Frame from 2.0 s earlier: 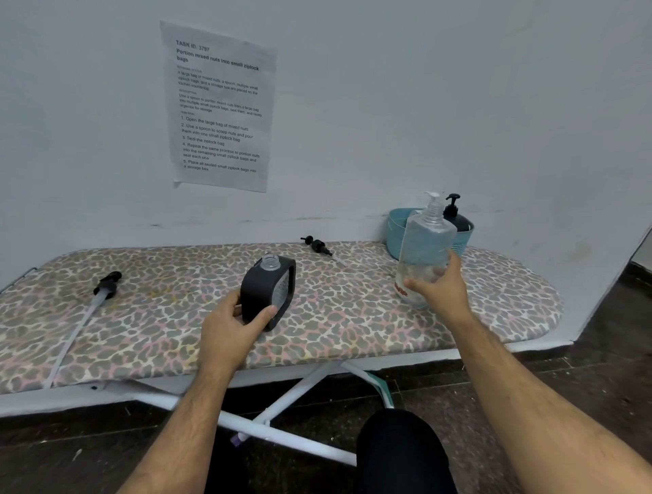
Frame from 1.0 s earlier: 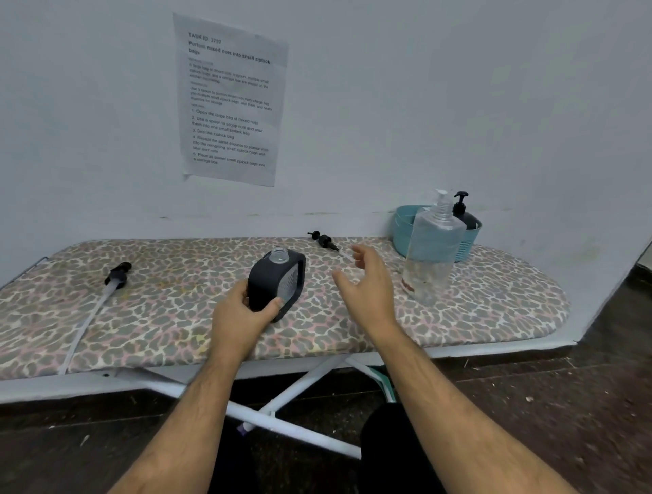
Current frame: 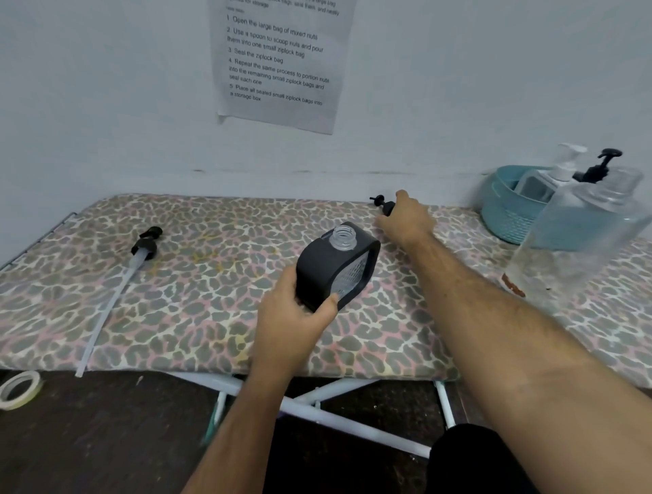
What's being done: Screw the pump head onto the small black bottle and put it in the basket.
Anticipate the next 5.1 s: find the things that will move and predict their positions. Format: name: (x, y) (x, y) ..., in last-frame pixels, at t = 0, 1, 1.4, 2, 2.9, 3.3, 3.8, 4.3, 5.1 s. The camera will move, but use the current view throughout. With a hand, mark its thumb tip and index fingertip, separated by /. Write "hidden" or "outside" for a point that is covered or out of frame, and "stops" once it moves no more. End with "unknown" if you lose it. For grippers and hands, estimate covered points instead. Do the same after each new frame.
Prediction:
small black square bottle: (338, 267) (338, 269) (338, 271) (340, 275) (338, 276) (337, 276) (340, 277) stops
black pump head with short tube: (387, 207) (393, 182) (422, 172) (437, 186) (353, 201) (353, 220) (352, 222) stops
left hand: (336, 296)/(325, 276) (337, 295)/(324, 271) (336, 296)/(321, 269) (331, 298)/(317, 263) (332, 297)/(318, 263) (332, 296)/(319, 260) (333, 288)/(320, 241) (331, 249)/(324, 226) (331, 248)/(327, 228)
right hand: (378, 215)/(395, 203) (391, 188)/(391, 180) (412, 180)/(428, 166) (416, 192)/(433, 180) (339, 213)/(352, 194) (334, 239)/(350, 213) (336, 237)/(354, 220) (348, 237)/(344, 224) (350, 233)/(349, 234)

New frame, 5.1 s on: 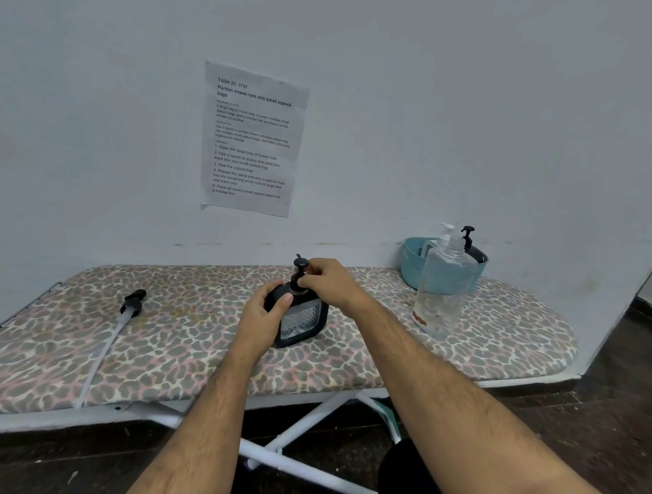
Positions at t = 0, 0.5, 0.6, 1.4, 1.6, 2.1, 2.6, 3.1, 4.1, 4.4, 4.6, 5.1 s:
left hand: (288, 293)/(285, 280) (288, 294)/(285, 279) (288, 293)/(285, 280) (288, 294)/(285, 280) (288, 294)/(285, 280) (288, 293)/(283, 279) (288, 293)/(283, 281) (287, 294)/(283, 280) (288, 294)/(284, 280) (290, 294)/(284, 281) (289, 294)/(282, 280) (291, 312)/(270, 283)
right hand: (301, 281)/(300, 281) (284, 279)/(306, 279) (292, 281)/(300, 274) (309, 286)/(306, 259) (304, 287)/(306, 266) (303, 283)/(296, 278) (288, 285)/(306, 285) (295, 285)/(296, 284) (290, 280)/(301, 280) (290, 279)/(303, 281) (290, 279)/(302, 279) (315, 285)/(316, 271)

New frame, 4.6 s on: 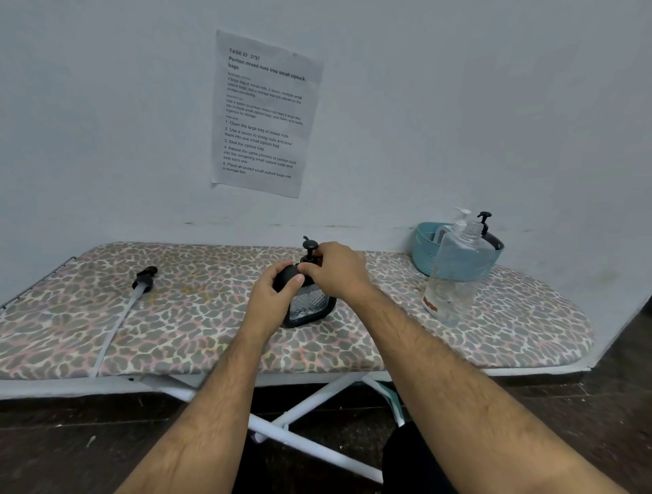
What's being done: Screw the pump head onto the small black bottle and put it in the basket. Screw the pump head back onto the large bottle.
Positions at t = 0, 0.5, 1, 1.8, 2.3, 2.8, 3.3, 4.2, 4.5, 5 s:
small black square bottle: (307, 297) (306, 294) (308, 293) (392, 193) (435, 190) (444, 214) (438, 233) (437, 239) stops
black pump head with short tube: (310, 255) (310, 260) (313, 258) (400, 151) (445, 152) (453, 186) (443, 210) (439, 220) stops
left hand: (299, 275)/(292, 261) (301, 293)/(280, 263) (296, 295)/(283, 267) (376, 175)/(384, 159) (419, 169)/(431, 158) (430, 194)/(435, 188) (425, 217)/(427, 213) (436, 224)/(432, 221) (442, 230)/(433, 224) (437, 223)/(433, 223)
right hand: (300, 260)/(312, 260) (325, 266)/(326, 253) (332, 280)/(325, 257) (422, 176)/(421, 157) (455, 175)/(462, 171) (452, 202)/(466, 201) (441, 221)/(459, 223) (434, 236)/(457, 239) (452, 237)/(453, 241) (461, 244)/(455, 245)

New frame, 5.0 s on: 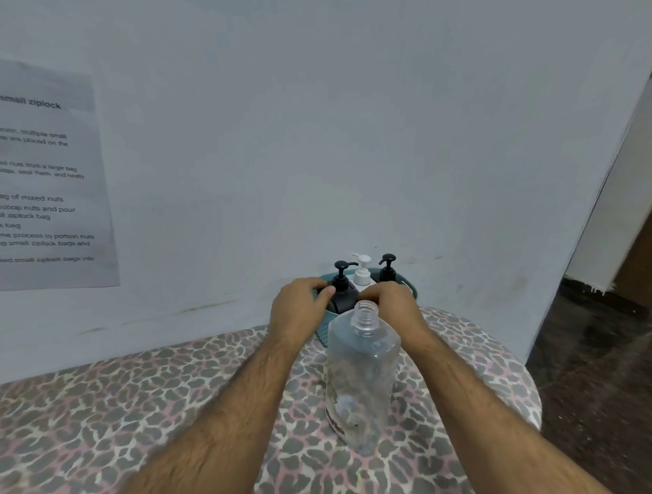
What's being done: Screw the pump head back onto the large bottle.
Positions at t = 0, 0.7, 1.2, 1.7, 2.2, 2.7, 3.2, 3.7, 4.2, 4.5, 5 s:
large clear plastic bottle: (362, 380) (361, 373) (292, 375) (73, 441) (56, 447) (55, 452) (59, 449) (61, 447) (57, 453) (62, 448) (54, 452)
left hand: (330, 285)/(327, 282) (338, 358)/(340, 342) (259, 389)/(254, 352) (5, 489)/outside outside outside outside outside outside outside outside
right hand: (367, 307)/(357, 313) (377, 369)/(381, 334) (263, 399)/(307, 347) outside/(99, 381) outside/(77, 397) outside/(99, 418) outside/(70, 429) outside/(63, 439) outside/(84, 431) outside/(80, 432) outside/(61, 447)

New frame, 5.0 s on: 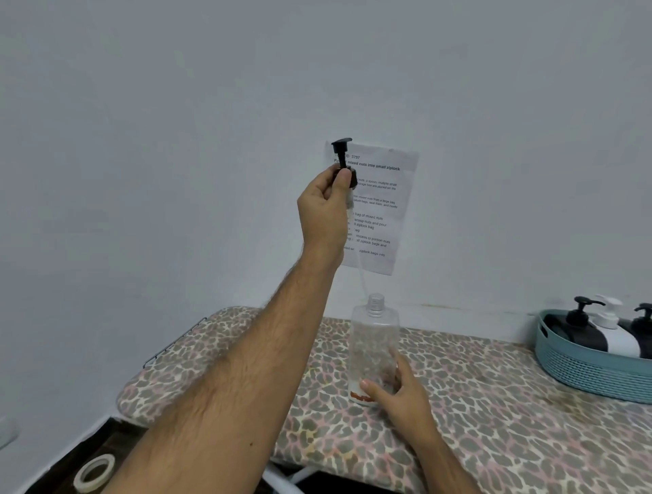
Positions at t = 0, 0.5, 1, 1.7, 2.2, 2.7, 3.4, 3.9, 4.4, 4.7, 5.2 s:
black pump head with long tube: (345, 176) (358, 195) (374, 252) (376, 291) stops
left hand: (343, 177)/(347, 175) (358, 196)/(358, 190) (375, 254)/(374, 243) (376, 294)/(377, 284) (375, 294)/(380, 285) (375, 288)/(378, 283) (379, 295)/(384, 288) (388, 296)/(374, 283) (392, 293)/(374, 276) (376, 294)/(374, 283) (385, 297)/(373, 286)
right hand: (359, 384)/(385, 346) (359, 384)/(385, 347) (361, 384)/(384, 347) (358, 382)/(386, 347) (407, 299)/(389, 293) (386, 315)/(378, 302) stops

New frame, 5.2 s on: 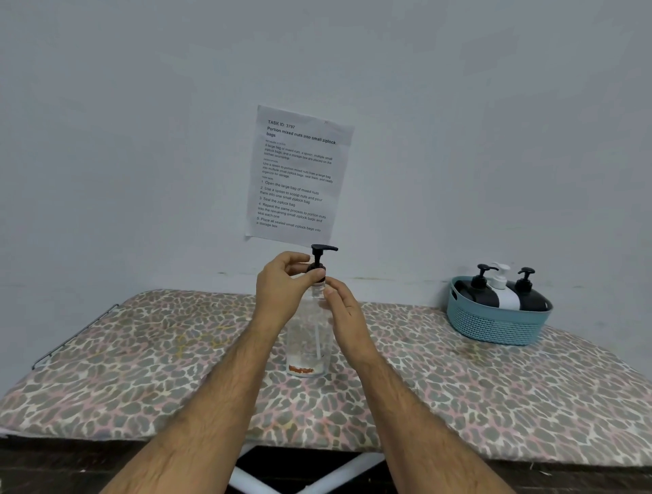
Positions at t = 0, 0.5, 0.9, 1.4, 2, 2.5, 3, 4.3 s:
large clear plastic bottle: (310, 331) (309, 333) (309, 332) (309, 333) (309, 331) (309, 326) (333, 310) (409, 284)
black pump head with long tube: (316, 269) (315, 268) (315, 270) (314, 268) (314, 267) (313, 271) (337, 255) (415, 243)
left hand: (322, 270)/(311, 260) (332, 271)/(320, 266) (317, 269)/(315, 260) (327, 271)/(317, 263) (326, 274)/(320, 265) (290, 298)/(285, 295) (317, 318)/(312, 300) (400, 289)/(391, 280)
right hand: (327, 285)/(317, 275) (327, 285)/(318, 271) (326, 285)/(316, 274) (325, 285)/(316, 273) (329, 286)/(316, 276) (328, 285)/(340, 275) (343, 311)/(343, 294) (419, 289)/(422, 278)

